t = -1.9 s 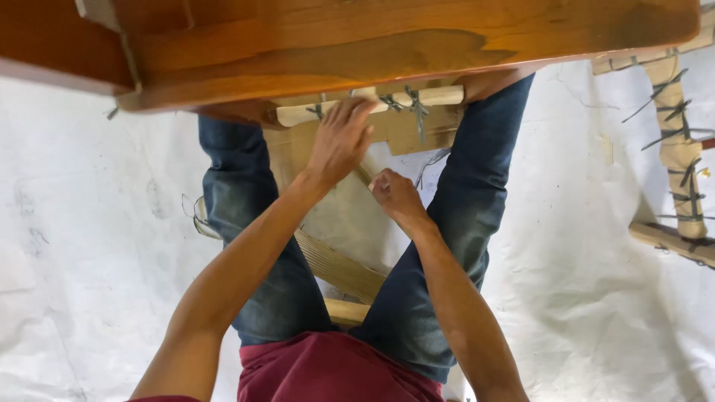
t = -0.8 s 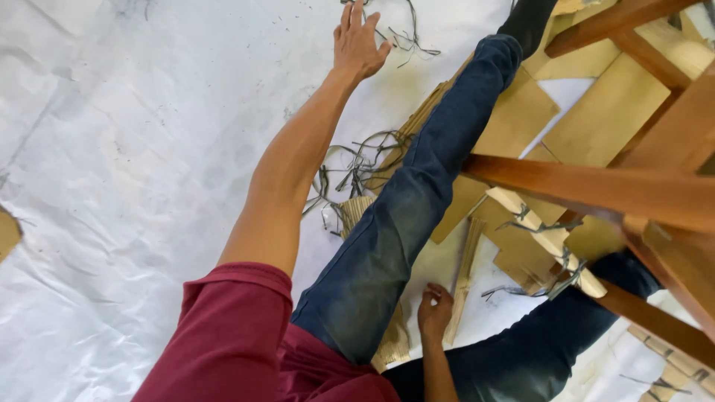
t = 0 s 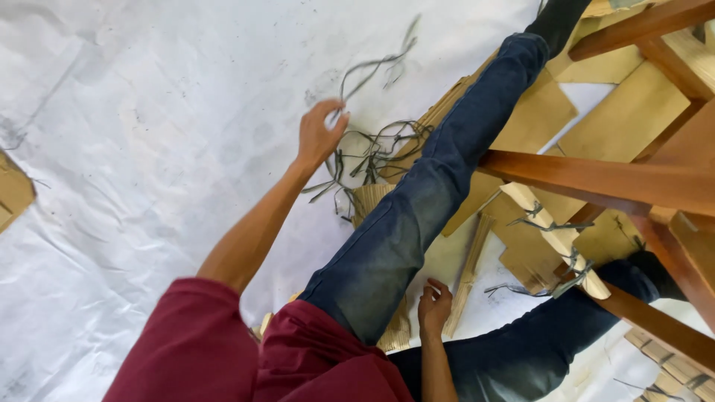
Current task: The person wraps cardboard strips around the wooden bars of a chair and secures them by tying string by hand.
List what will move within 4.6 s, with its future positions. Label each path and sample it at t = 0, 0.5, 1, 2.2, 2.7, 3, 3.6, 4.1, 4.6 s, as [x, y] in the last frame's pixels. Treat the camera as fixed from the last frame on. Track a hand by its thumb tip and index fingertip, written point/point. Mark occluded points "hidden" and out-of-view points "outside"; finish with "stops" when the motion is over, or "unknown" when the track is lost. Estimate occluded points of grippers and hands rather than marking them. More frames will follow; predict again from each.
gray tying string: [366, 66] [349, 162] [424, 234] [558, 303] [518, 274] [516, 268] [537, 270] [546, 270] [576, 274]
left hand: [346, 115]/[342, 106] [349, 202]/[351, 198] [398, 268]/[406, 265] [392, 210]/[391, 206] [600, 273]/[610, 262] [578, 265]/[593, 253] [560, 248]/[563, 237] [595, 266]/[589, 260] [581, 250]/[572, 250]
right hand: [427, 284]/[429, 277] [431, 279]/[429, 274] [449, 246]/[433, 234] [543, 312]/[535, 303] [521, 269]/[517, 266] [532, 255]/[532, 251] [545, 255]/[541, 252] [540, 259]/[537, 254] [612, 284]/[601, 279]

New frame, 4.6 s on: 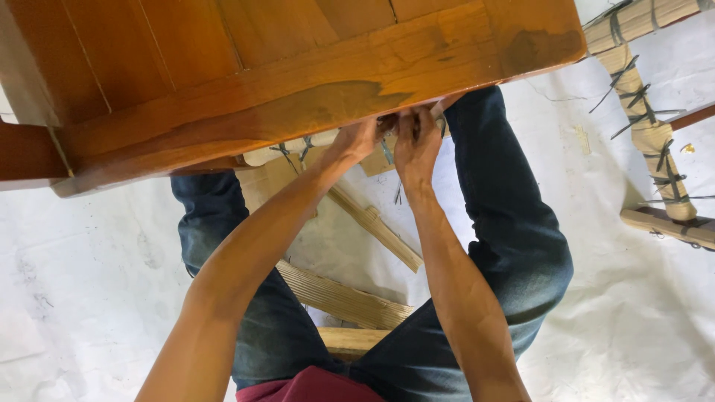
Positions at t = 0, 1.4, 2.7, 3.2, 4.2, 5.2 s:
gray tying string: [398, 128] [387, 140] [390, 131] [393, 125] [399, 126] [393, 124]
left hand: [390, 105]/[391, 110] [330, 115]/[328, 115] [370, 102]/[366, 97] [384, 119]/[378, 112] [401, 133]/[395, 124] [382, 117]/[381, 116]
right hand: [405, 110]/[399, 115] [389, 137]/[384, 139] [390, 144]/[385, 148] [396, 139]/[394, 135] [387, 128]/[386, 121] [393, 126]/[398, 124]

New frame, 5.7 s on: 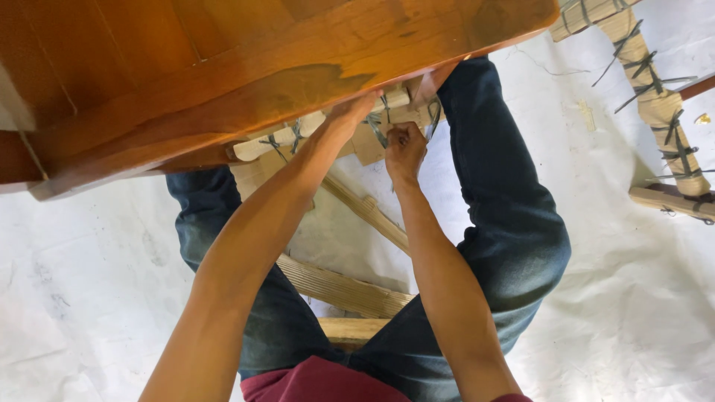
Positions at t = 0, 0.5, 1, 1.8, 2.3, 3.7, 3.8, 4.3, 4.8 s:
gray tying string: [387, 109] [387, 113] [388, 111] [383, 115] [380, 121] [389, 117] [391, 118] [391, 124] [387, 116]
left hand: [378, 77]/[371, 62] [385, 76]/[389, 87] [382, 86]/[383, 78] [381, 111]/[376, 114] [380, 102]/[378, 104] [379, 112]/[378, 111] [381, 114]/[380, 109] [381, 121]/[383, 111] [371, 103]/[373, 86]
right hand: [393, 130]/[393, 130] [384, 119]/[387, 120] [394, 122]/[394, 122] [386, 120]/[380, 123] [378, 126]/[371, 128] [395, 120]/[388, 124] [397, 115]/[390, 123] [398, 115]/[388, 115] [403, 127]/[396, 131]

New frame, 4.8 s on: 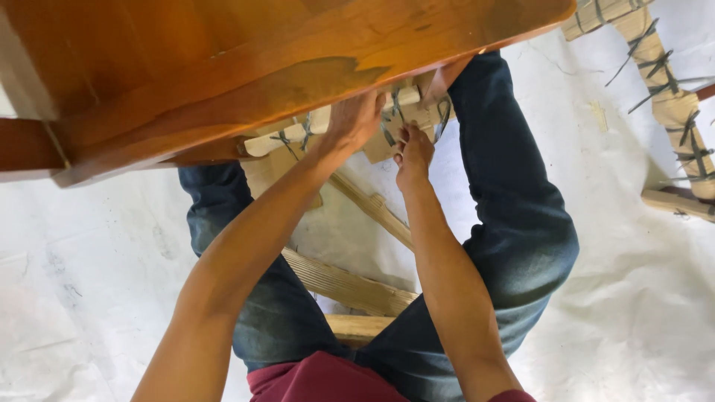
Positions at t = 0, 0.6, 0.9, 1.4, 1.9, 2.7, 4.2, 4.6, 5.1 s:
gray tying string: [398, 111] [384, 99] stops
gray tying string: hidden hidden hidden hidden [184, 255] [141, 256] [359, 210] [299, 196] [289, 163]
tangled bunch of gray strings: hidden [221, 226] [221, 226] [212, 219] [217, 235] [184, 252] [172, 253] stops
left hand: [382, 98]/[384, 81] [197, 261]/[194, 259] [227, 274]/[218, 269] [228, 225]/[207, 213] [186, 265]/[178, 266] [131, 260]/[125, 255] [231, 190]/[226, 176] [280, 157]/[275, 130] [283, 120]/[280, 107]
right hand: [411, 123]/[404, 128] [383, 178]/[384, 180] [347, 213]/[349, 214] [346, 228]/[350, 227] [354, 233]/[358, 235] [345, 232]/[348, 233] [358, 192]/[351, 191] [301, 167]/[299, 165] [285, 150]/[282, 158]

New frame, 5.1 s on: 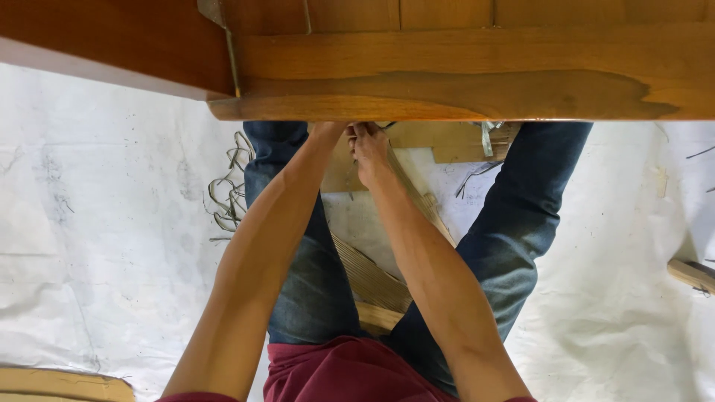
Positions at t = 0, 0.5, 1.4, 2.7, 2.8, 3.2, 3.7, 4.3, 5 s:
gray tying string: [353, 134] [350, 127] hidden [346, 131] [343, 115] [346, 114] [345, 126] [360, 123] [354, 137]
left hand: [367, 89]/[367, 75] [343, 115]/[348, 105] [364, 124]/[361, 119] [334, 120]/[344, 123] [334, 121]/[345, 126] [344, 127]/[348, 131] [350, 132]/[352, 131] [357, 145]/[357, 138] [342, 149]/[342, 148]
right hand: [357, 120]/[349, 127] [341, 154]/[339, 155] [362, 90]/[368, 73] [343, 151]/[335, 154] [336, 151]/[334, 151] [351, 144]/[353, 148] [352, 118]/[343, 111] [375, 90]/[375, 78] [370, 95]/[369, 77]

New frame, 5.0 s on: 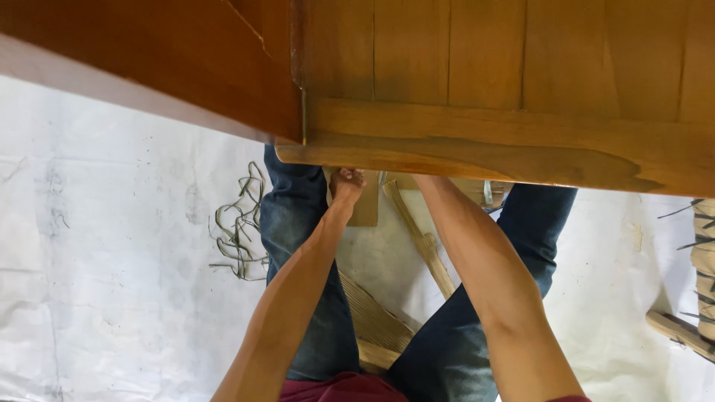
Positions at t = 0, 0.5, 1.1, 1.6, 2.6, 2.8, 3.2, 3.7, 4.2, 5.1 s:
gray tying string: [368, 158] [363, 166] [366, 142] [369, 136] [370, 136] [371, 140] [368, 139] stops
left hand: [352, 169]/[352, 167] [361, 184]/[363, 183] [365, 139]/[364, 141] [359, 148]/[362, 136] [357, 148]/[363, 146] [360, 152]/[364, 150] [350, 151]/[354, 146] [358, 151]/[358, 148] [362, 138]/[360, 137] [353, 141]/[349, 136]
right hand: [390, 121]/[389, 105] [380, 133]/[380, 120] [374, 143]/[373, 139] [368, 137]/[372, 133] [382, 125]/[384, 118] [392, 129]/[396, 124] [371, 128]/[377, 124] [378, 128]/[378, 129] [375, 131]/[375, 130] [370, 129]/[374, 136]

